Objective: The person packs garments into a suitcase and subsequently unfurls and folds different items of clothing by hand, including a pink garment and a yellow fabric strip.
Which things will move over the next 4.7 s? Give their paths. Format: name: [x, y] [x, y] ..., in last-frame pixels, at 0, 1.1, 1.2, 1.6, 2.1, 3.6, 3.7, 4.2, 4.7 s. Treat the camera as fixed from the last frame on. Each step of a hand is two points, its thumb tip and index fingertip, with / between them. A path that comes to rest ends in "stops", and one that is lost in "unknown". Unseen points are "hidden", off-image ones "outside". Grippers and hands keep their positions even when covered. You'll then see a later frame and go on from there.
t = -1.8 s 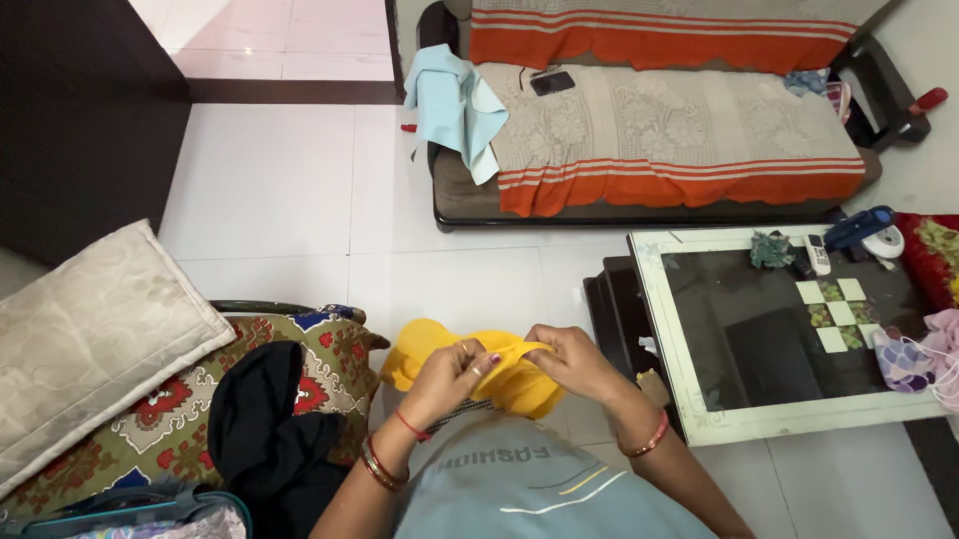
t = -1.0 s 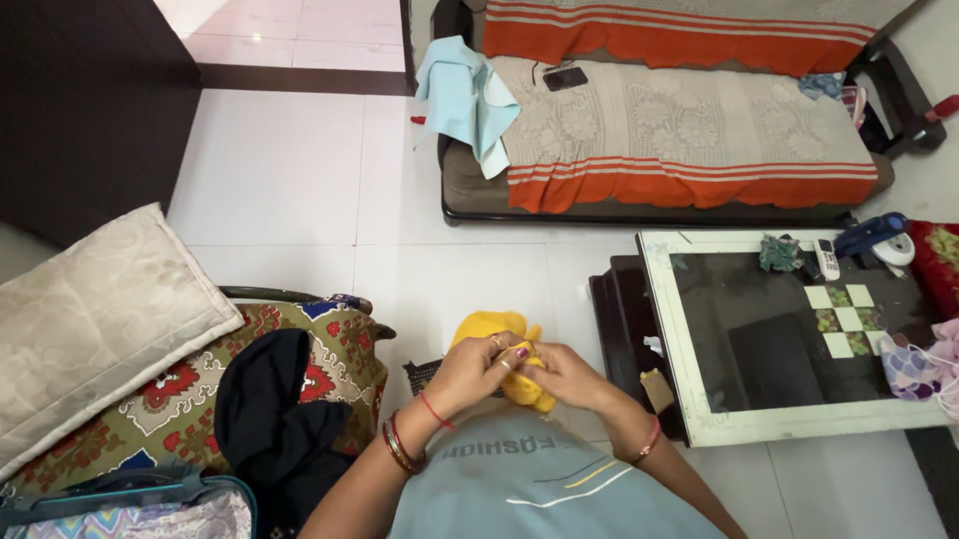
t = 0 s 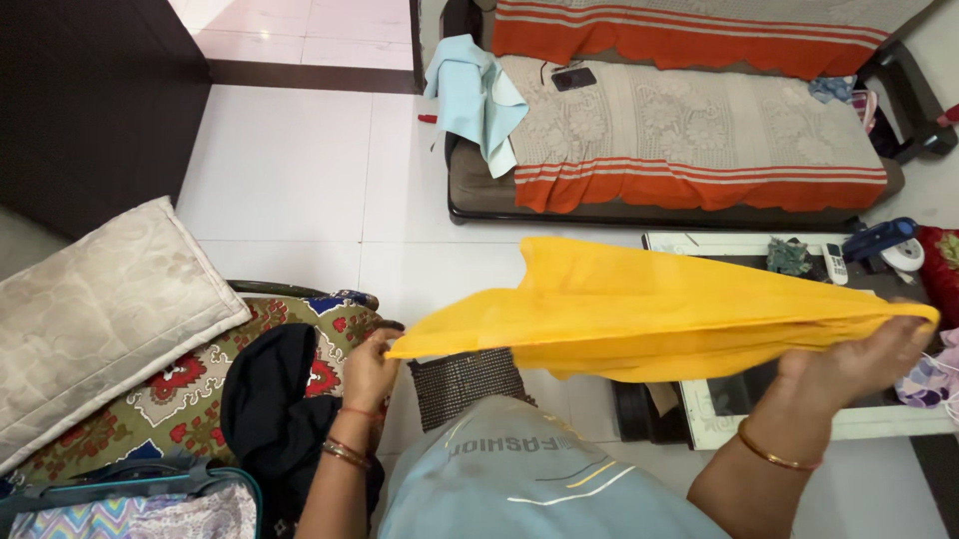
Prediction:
yellow scarf: [644, 311] [325, 343] [305, 335] [296, 307] [288, 314] [578, 299] [583, 298] [562, 337] [609, 333]
left hand: [400, 351]/[402, 339] [418, 431]/[412, 434] [414, 418]/[400, 412] [400, 359]/[406, 346] [418, 365]/[414, 354] [476, 329]/[460, 325] [481, 327]/[468, 317] [609, 351]/[608, 351] [552, 363]/[536, 349]
right hand: [910, 317]/[897, 309] [336, 282]/[349, 268] [359, 299]/[372, 289] [410, 342]/[401, 337] [425, 354]/[413, 349] [833, 250]/[859, 248] [838, 257]/[866, 253] [692, 318]/[686, 305] [672, 260]/[668, 264]

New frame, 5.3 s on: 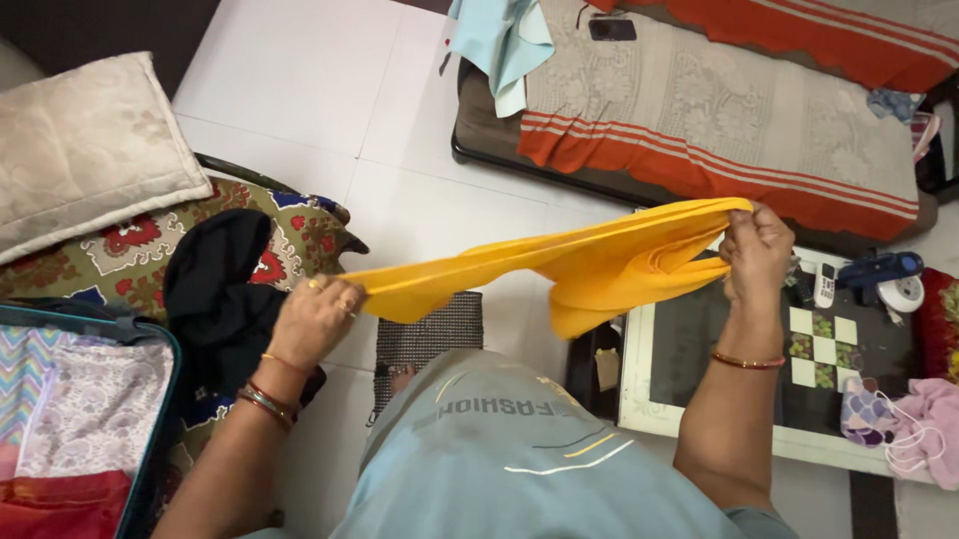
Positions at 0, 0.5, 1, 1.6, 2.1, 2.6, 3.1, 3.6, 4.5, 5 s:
yellow scarf: [592, 262] [542, 265] [463, 261] [473, 309] [517, 299] [510, 319] [519, 274] [534, 272] [590, 299] [507, 260]
left hand: [355, 299]/[358, 295] [323, 234]/[327, 208] [328, 136]/[321, 130] [529, 226]/[525, 217] [531, 258]/[534, 246] [532, 266]/[539, 249] [450, 239]/[464, 218] [375, 226]/[382, 216] [389, 389]/[395, 389] [433, 220]/[445, 221]
right hand: [739, 207]/[731, 210] [732, 238]/[724, 233] [541, 382]/[532, 365] [556, 259]/[547, 255] [562, 242]/[557, 216] [546, 252]/[544, 243] [650, 221]/[643, 228] [728, 231]/[723, 237] [865, 273]/[849, 276] [606, 195]/[594, 205]

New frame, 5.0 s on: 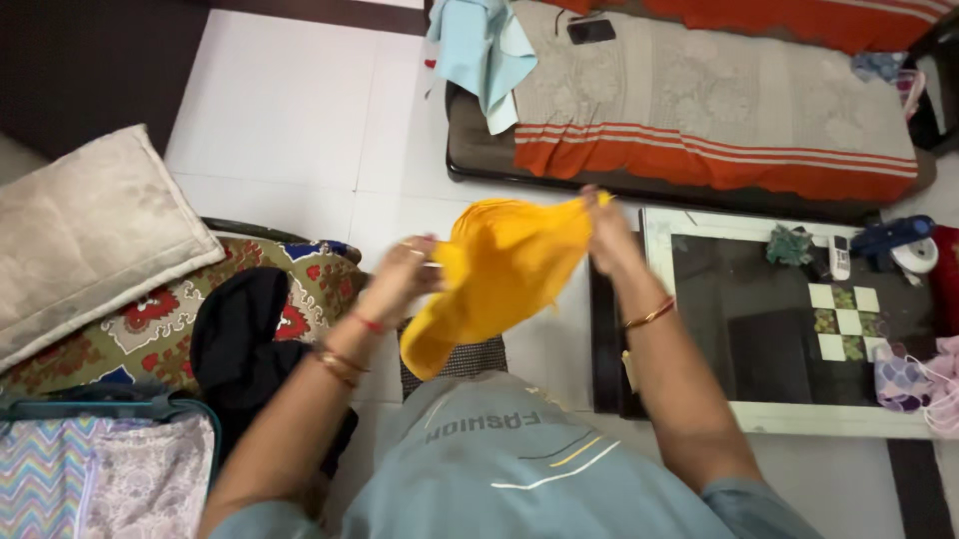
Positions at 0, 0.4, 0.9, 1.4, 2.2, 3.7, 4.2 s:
yellow scarf: [502, 269] [476, 292] [503, 286] [506, 279] [475, 284] [277, 532] outside
left hand: [422, 242]/[435, 240] [499, 243]/[509, 237] [465, 270]/[455, 248] [444, 294]/[444, 276] [416, 288]/[440, 283] outside outside
right hand: [592, 190]/[581, 201] [504, 257]/[494, 241] [572, 231]/[553, 221] [578, 266]/[570, 262] [538, 280]/[511, 276] [247, 425]/[247, 418] outside

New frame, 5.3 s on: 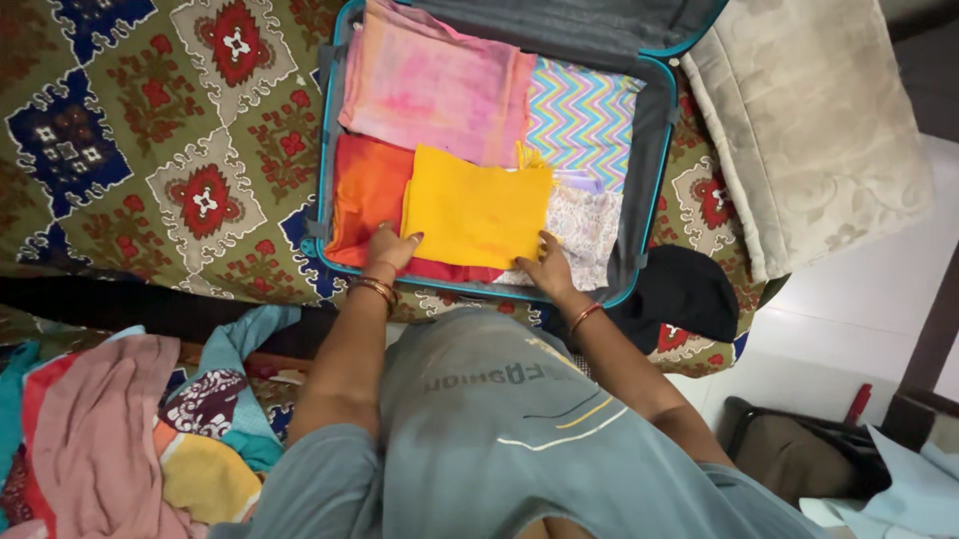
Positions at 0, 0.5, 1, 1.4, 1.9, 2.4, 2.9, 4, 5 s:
yellow scarf: [475, 210] [473, 197] [447, 150] [423, 200] [420, 208] [428, 236] [519, 260] stops
turquoise patterned scarf: [10, 412] [10, 412] [10, 412] [10, 412] [10, 412] [10, 412] [10, 412] outside outside
left hand: [421, 234]/[390, 222] [422, 222]/[418, 223] [375, 166]/[387, 152] [357, 217]/[348, 204] [376, 236]/[370, 204] [370, 347]/[366, 331] outside outside outside
right hand: [516, 258]/[542, 227] [508, 240]/[509, 235] [501, 198]/[498, 196] [466, 233]/[480, 216] [469, 255]/[454, 216] [447, 310]/[442, 281] [438, 529]/[433, 501] outside outside

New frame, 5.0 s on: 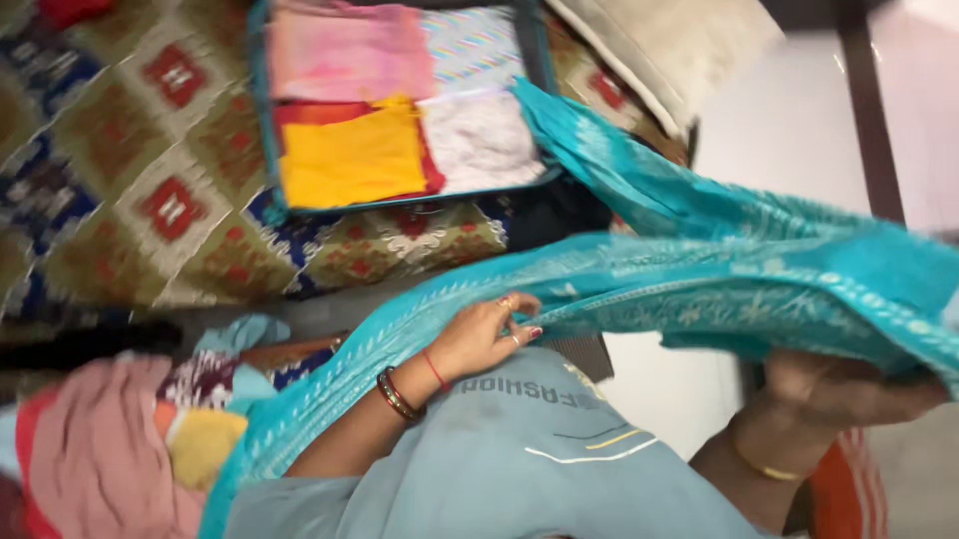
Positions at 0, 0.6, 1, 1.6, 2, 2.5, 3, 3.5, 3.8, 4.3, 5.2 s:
turquoise patterned scarf: [644, 277] [800, 346] [808, 366] [777, 349] [781, 385] [860, 361] [788, 317] [824, 348] [807, 357] [888, 475] [834, 358]
left hand: [533, 337]/[531, 313] [671, 368]/[704, 356] [787, 307]/[785, 318] [898, 402]/[885, 404] [848, 383]/[849, 369] [819, 246]/[849, 245] [907, 305]/[881, 321] outside [885, 340]/[914, 338] [739, 243]/[751, 245] [861, 299]/[879, 301]
right hand: [892, 345]/[913, 322] outside [922, 454]/[884, 422] [884, 409]/[906, 380] [885, 394]/[886, 388] outside [855, 361]/[919, 351] [943, 381]/[932, 380] outside outside [940, 402]/[928, 409]

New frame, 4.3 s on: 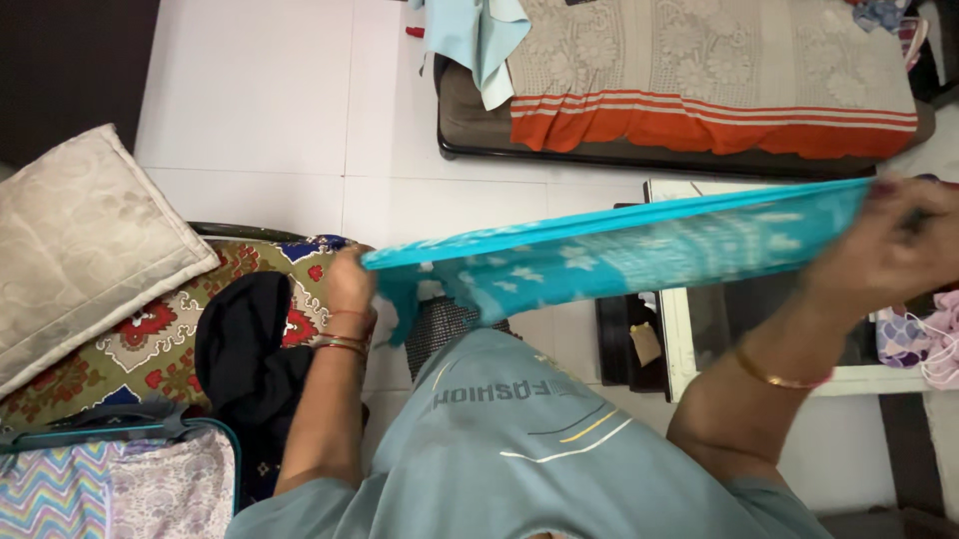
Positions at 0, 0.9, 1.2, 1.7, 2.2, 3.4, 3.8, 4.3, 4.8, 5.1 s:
turquoise patterned scarf: [599, 255] [487, 263] [507, 241] [540, 240] [528, 246] [392, 249] [422, 252] [489, 263] [380, 231] [307, 250]
left hand: [364, 265]/[369, 250] [430, 240]/[434, 226] [380, 228]/[379, 209] [388, 222]/[381, 223] [364, 247]/[363, 249] [177, 183]/[179, 195] [497, 269]/[491, 220] [433, 223]/[405, 239] [210, 187]/[213, 228] [66, 221]/[44, 216]
right hand: [883, 181]/[872, 187] [537, 224]/[542, 235] [628, 181]/[627, 188] [694, 174]/[693, 192] [647, 198]/[655, 202] [622, 244]/[623, 246] [519, 263]/[510, 265] [561, 246]/[564, 226] [645, 250]/[650, 232] [692, 256]/[686, 243]

